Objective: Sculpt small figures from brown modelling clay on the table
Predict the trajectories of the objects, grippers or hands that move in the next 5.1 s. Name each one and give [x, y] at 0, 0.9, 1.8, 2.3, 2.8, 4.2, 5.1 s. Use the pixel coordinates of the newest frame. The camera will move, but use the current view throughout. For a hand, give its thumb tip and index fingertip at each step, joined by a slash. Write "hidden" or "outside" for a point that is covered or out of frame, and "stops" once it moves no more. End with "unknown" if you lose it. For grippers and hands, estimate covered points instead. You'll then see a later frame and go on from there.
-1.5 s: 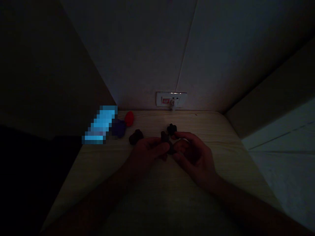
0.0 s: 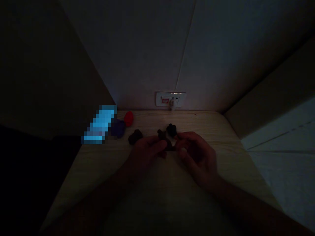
brown clay bear figure: [164, 140] [157, 134] [154, 131] [154, 132] [155, 134] [158, 134] [164, 139]
small brown clay piece: [174, 148] [175, 146] [174, 150] hidden hidden [174, 146] [177, 140]
left hand: [168, 141]/[167, 144] [161, 137]/[161, 135] [151, 129]/[155, 131] [152, 127]/[155, 133] [154, 128]/[157, 135] [160, 133]/[160, 136] [162, 137]/[167, 139]
right hand: [178, 151]/[179, 136] [177, 146]/[176, 146] [175, 147]/[176, 154] [175, 147]/[176, 158] [175, 145]/[176, 157] [174, 149]/[174, 146] [178, 140]/[181, 140]

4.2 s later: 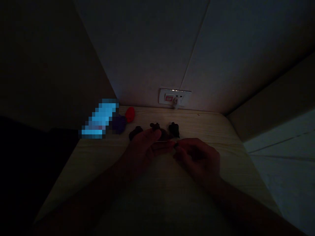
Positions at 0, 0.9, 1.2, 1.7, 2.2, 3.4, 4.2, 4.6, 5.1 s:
brown clay bear figure: [160, 132] [166, 138] [169, 141] [170, 142] stops
small brown clay piece: [176, 146] [180, 139] [177, 142] [178, 145] [178, 147] [177, 147] [176, 148] stops
left hand: [163, 131]/[163, 134] [165, 135]/[169, 138] [167, 138]/[175, 142] [167, 140]/[174, 143] [167, 140]/[173, 143] [166, 142]/[173, 144] [167, 143]/[174, 146] [164, 139]/[173, 145] [163, 140]/[173, 145]
right hand: [176, 149]/[176, 145] [181, 140]/[184, 139] [179, 143]/[178, 143] [179, 147]/[178, 145] [179, 149]/[179, 148] [179, 147]/[180, 149] [178, 148]/[178, 150] [178, 151]/[177, 153] [178, 152]/[176, 152]

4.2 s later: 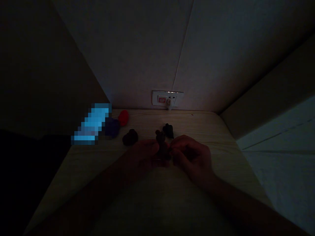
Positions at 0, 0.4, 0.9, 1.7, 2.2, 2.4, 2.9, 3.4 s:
brown clay bear figure: [162, 145] [161, 145] [161, 146] [160, 147] [160, 148] [161, 149] [163, 154] [163, 155]
left hand: [159, 145]/[168, 147] [157, 142]/[167, 147] [156, 142]/[166, 147] [155, 143]/[165, 148] [156, 146]/[167, 148] [156, 148]/[167, 149] [159, 155]/[167, 153] [160, 157]/[166, 154]

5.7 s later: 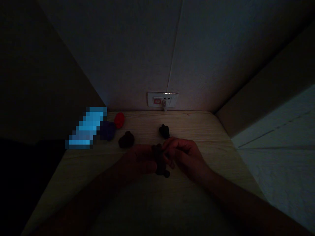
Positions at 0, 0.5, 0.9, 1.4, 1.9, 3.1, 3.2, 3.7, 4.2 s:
brown clay bear figure: hidden hidden [158, 156] [151, 142] [145, 134] [147, 135] [147, 135] [149, 135] [149, 138]
right hand: [169, 151]/[167, 155] [168, 151]/[167, 155] [164, 161]/[163, 147] [169, 144]/[164, 137] [169, 142]/[166, 141] [166, 150]/[165, 144] [167, 149]/[167, 143] [165, 152]/[166, 148] [165, 151]/[166, 145]

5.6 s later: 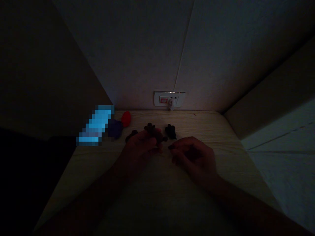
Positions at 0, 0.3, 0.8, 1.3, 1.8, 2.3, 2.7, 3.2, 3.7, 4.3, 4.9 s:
brown clay bear figure: [155, 134] [155, 134] [160, 139] [162, 140] [163, 141] [164, 142] [165, 145] [165, 146] stops
left hand: [158, 139]/[159, 132] [160, 140]/[159, 132] [165, 145]/[163, 138] [166, 145]/[165, 140] [169, 149]/[167, 143] [169, 145]/[167, 148] [166, 141]/[166, 149] [166, 140]/[167, 150] [165, 140]/[166, 150] [167, 141]/[167, 151] [169, 149]/[171, 153]
right hand: [171, 150]/[174, 148] [170, 153]/[172, 150] [171, 153]/[170, 152] [171, 154]/[171, 152] [171, 154]/[171, 151] [171, 152]/[169, 145] [170, 149]/[170, 148] [172, 149]/[171, 148] [175, 147]/[174, 147] [172, 150]/[173, 149] [172, 151]/[172, 151]

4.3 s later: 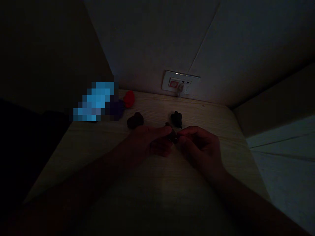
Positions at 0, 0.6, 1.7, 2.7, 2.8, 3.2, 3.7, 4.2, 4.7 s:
brown clay bear figure: [171, 133] [173, 133] [171, 133] [171, 132] [171, 132] [172, 133] [174, 126] [168, 125] [162, 131]
left hand: [173, 127]/[172, 138] [175, 136]/[176, 141] [173, 137]/[173, 140] [174, 139]/[173, 138] [173, 140]/[173, 138] [174, 139]/[173, 136] [174, 134]/[174, 130] [175, 138]/[173, 130] [174, 141]/[171, 126]
right hand: [178, 138]/[179, 137] [178, 139]/[178, 139] [177, 141]/[179, 139] [175, 143]/[177, 141] [174, 143]/[177, 141] [176, 145]/[178, 141] [178, 141]/[181, 136] stops

